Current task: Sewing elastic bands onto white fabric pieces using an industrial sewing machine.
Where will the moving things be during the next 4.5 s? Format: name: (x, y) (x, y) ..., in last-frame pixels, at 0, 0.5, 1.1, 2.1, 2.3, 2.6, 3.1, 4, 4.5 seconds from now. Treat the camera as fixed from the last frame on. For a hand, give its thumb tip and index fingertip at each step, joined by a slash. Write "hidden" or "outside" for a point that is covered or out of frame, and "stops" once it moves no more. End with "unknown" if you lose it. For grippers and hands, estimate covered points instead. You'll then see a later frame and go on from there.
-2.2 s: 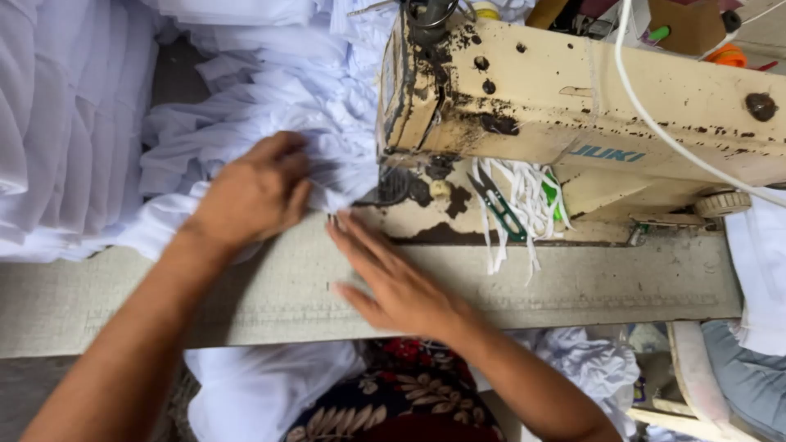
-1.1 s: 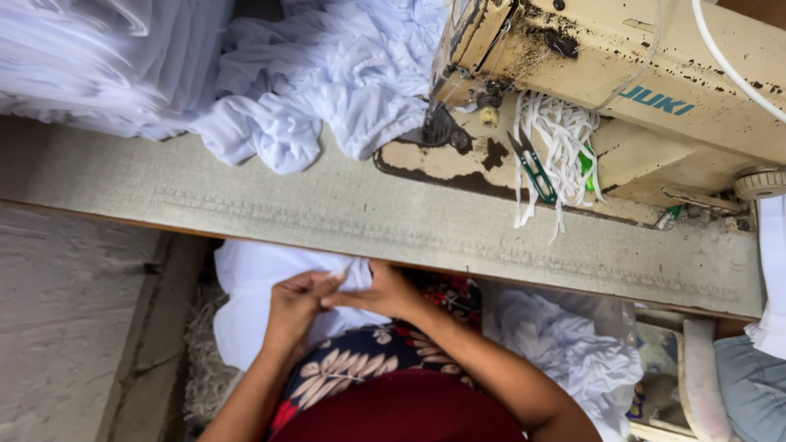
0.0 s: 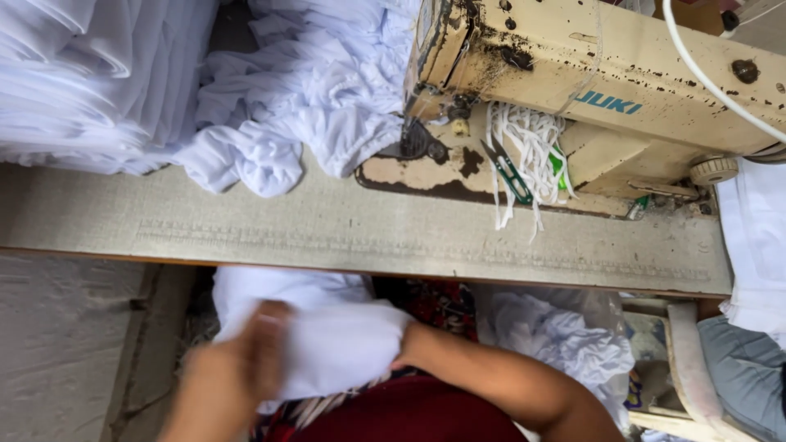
white fabric piece: (334, 346) (355, 312) (342, 293) (400, 234) (401, 227) (403, 223) (404, 206) stops
white elastic band: hidden hidden hidden hidden hidden (497, 157) (426, 242) (402, 254) (400, 239)
left hand: (278, 331)/(289, 321) (396, 383)/(451, 317) (323, 297)/(331, 237) (391, 133)/(386, 126) (394, 131)/(386, 126) (393, 145)/(393, 131) (376, 262)/(402, 251) (311, 215)/(319, 208) (397, 239)/(403, 213)
right hand: (394, 328)/(388, 325) (397, 303)/(377, 304) (409, 345)/(401, 306) (434, 141)/(448, 143) (480, 141)/(498, 141) (487, 136)/(491, 131) (452, 237)/(445, 233) (491, 223)/(491, 222) (393, 246)/(399, 231)

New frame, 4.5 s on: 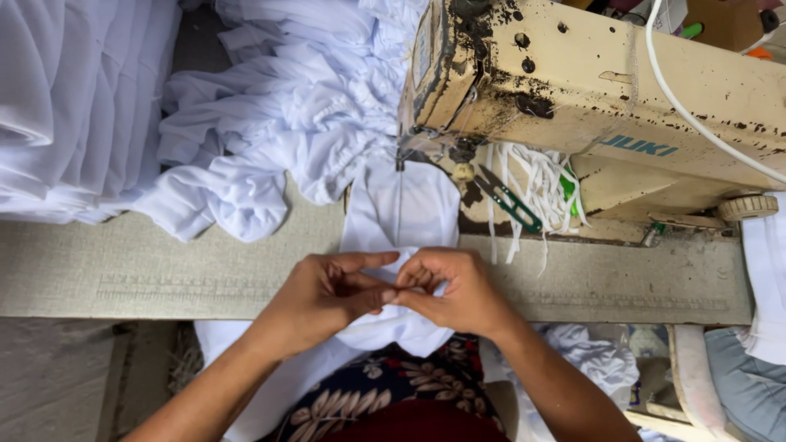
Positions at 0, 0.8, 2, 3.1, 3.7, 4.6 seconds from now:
white fabric piece: (399, 246) (399, 246) (391, 258) (405, 266) (346, 253) (343, 263)
white elastic band: (395, 292) (403, 192) (394, 213) hidden (407, 191) (402, 186)
green thread snips: (510, 203) (510, 203) (510, 203) (510, 203) (511, 179) (486, 181)
left hand: (392, 295)/(398, 258) (396, 180)/(394, 178) (378, 177)/(388, 178) (434, 205)/(422, 158) (395, 192)/(400, 182) (379, 211)/(394, 190)
right hand: (387, 301)/(393, 283) (408, 188)/(406, 185) (427, 183)/(403, 175) (603, 208)/(600, 207) (519, 181)/(514, 167) (462, 186)/(483, 160)

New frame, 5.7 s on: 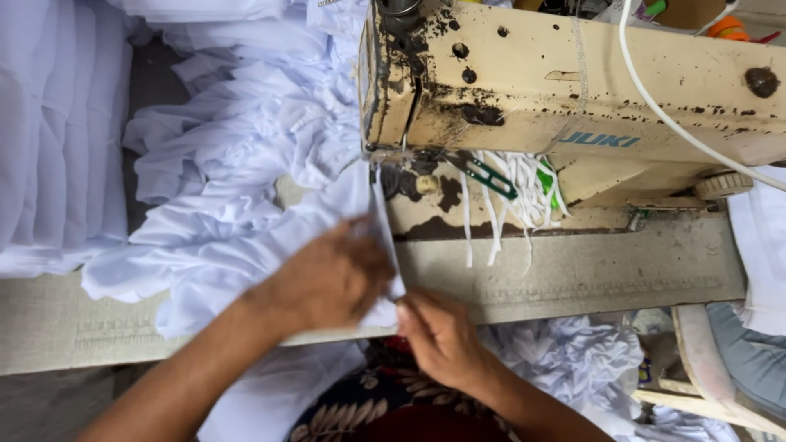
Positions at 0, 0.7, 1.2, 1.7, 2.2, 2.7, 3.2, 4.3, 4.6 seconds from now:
white fabric piece: (264, 258) (251, 258) (241, 229) (255, 246) (244, 232) (247, 249) (251, 249) (257, 223) (258, 229)
left hand: (376, 282)/(378, 288) (362, 245)/(362, 235) (355, 212)/(370, 204) (322, 224)/(325, 196) (362, 185)/(357, 177) (389, 174)/(386, 165) (375, 230)/(370, 230) (390, 200)/(390, 196) (376, 193)/(376, 186)
right hand: (398, 310)/(401, 323) (383, 316)/(373, 306) (384, 258)/(374, 258) (367, 235)/(356, 199) (360, 312)/(357, 302) (376, 292)/(377, 261) (413, 205)/(399, 175) (462, 179)/(468, 158) (487, 168)/(487, 159)

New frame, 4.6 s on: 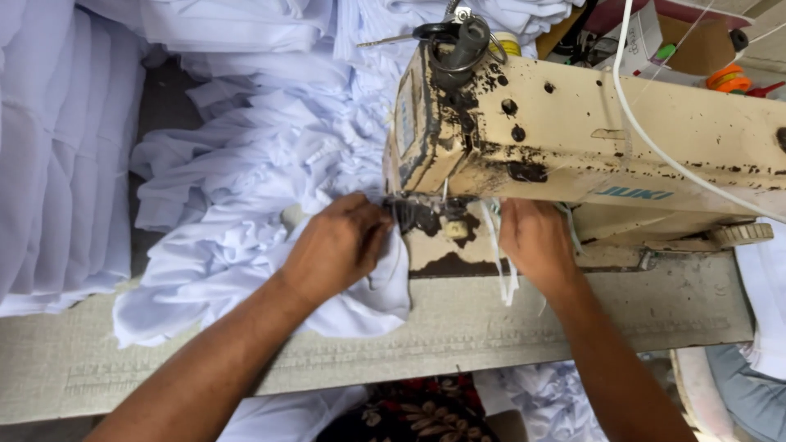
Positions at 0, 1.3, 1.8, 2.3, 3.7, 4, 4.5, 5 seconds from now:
white fabric piece: (264, 270) (249, 266) (252, 263) (250, 266) (250, 265) (248, 265) (246, 272) (242, 330)
green thread snips: hidden (406, 201) (409, 203) (410, 204) (416, 209) (417, 211) (453, 209) (504, 206)
left hand: (388, 233)/(388, 225) (373, 206)/(373, 200) (375, 207)/(373, 201) (377, 205)/(374, 200) (379, 203)/(374, 199) (380, 205)/(376, 199) (372, 222)/(363, 195) (351, 244)/(349, 237)
right hand: (500, 207)/(499, 198) (390, 218)/(403, 224) (403, 212)/(412, 216) (415, 208)/(421, 210) (446, 197)/(446, 194) (446, 196)/(445, 191) (491, 165)/(487, 159) (385, 277)/(374, 261)

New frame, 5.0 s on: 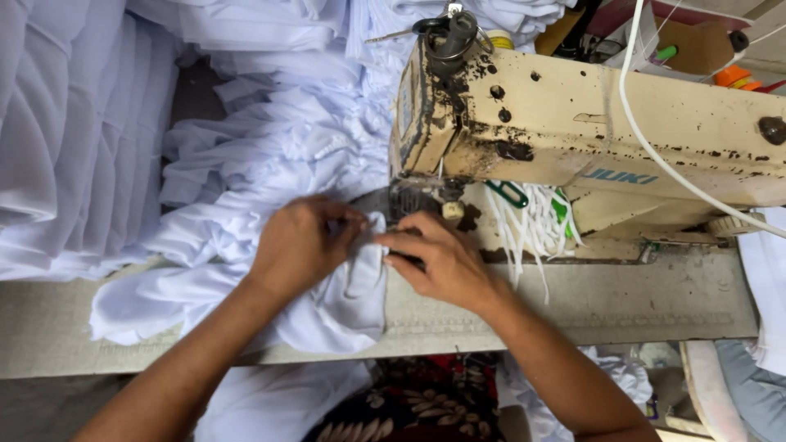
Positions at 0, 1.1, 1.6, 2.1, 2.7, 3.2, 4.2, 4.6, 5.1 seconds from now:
white fabric piece: (258, 301) (271, 268) (308, 278) (283, 270) (271, 270) (281, 258) (292, 260) (272, 253) (286, 259)
left hand: (359, 226)/(357, 221) (383, 269)/(389, 254) (386, 388)/(416, 351) (375, 281)/(402, 257) (346, 231)/(353, 215) (416, 280)/(421, 242) (374, 286)/(403, 262) (374, 242)/(387, 227) (380, 265)/(362, 281)
right hand: (390, 259)/(380, 243) (382, 316)/(385, 315) (414, 342)/(408, 307) (394, 341)/(387, 333) (394, 240)/(382, 233) (384, 351)/(389, 340) (391, 338)/(383, 334) (393, 268)/(386, 267) (368, 332)/(368, 316)

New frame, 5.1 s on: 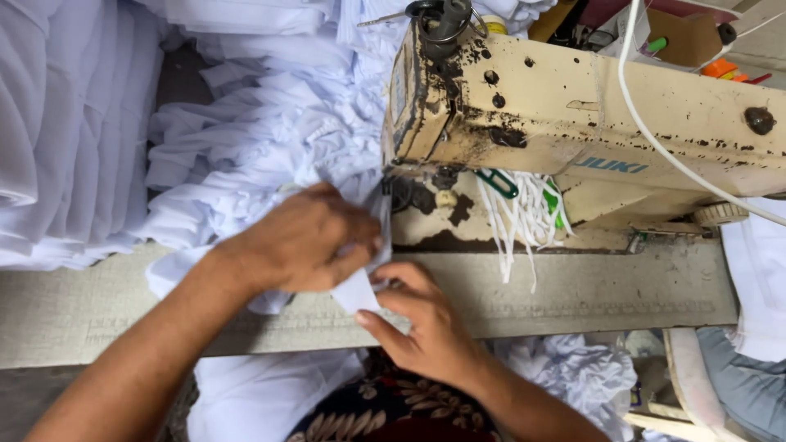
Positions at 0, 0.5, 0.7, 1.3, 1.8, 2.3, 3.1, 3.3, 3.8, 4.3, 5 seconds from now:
white fabric piece: (276, 246) (302, 270) (296, 252) (258, 230) (288, 249) (263, 225) (260, 207) (251, 196) (269, 208) stops
white fabric piece: hidden hidden hidden hidden hidden (277, 392) (277, 392) (277, 392) (258, 396) (285, 396) outside
left hand: (373, 249)/(355, 265) (377, 357)/(400, 335) (392, 305)/(370, 307) (348, 227)/(362, 216) (382, 291)/(376, 279) (357, 235)/(368, 221) (366, 205)/(369, 195) (331, 204)/(338, 191) (355, 349)/(330, 350) (323, 373)/(308, 347) outside
right hand: (360, 317)/(360, 301) (402, 323)/(390, 302) (392, 328)/(385, 321) (386, 236)/(377, 233) (385, 335)/(376, 326) (388, 254)/(378, 251) (374, 245)/(357, 236) (357, 342)/(332, 307) (413, 340)/(415, 331) (362, 405)/(359, 363) (321, 426)/(313, 431)

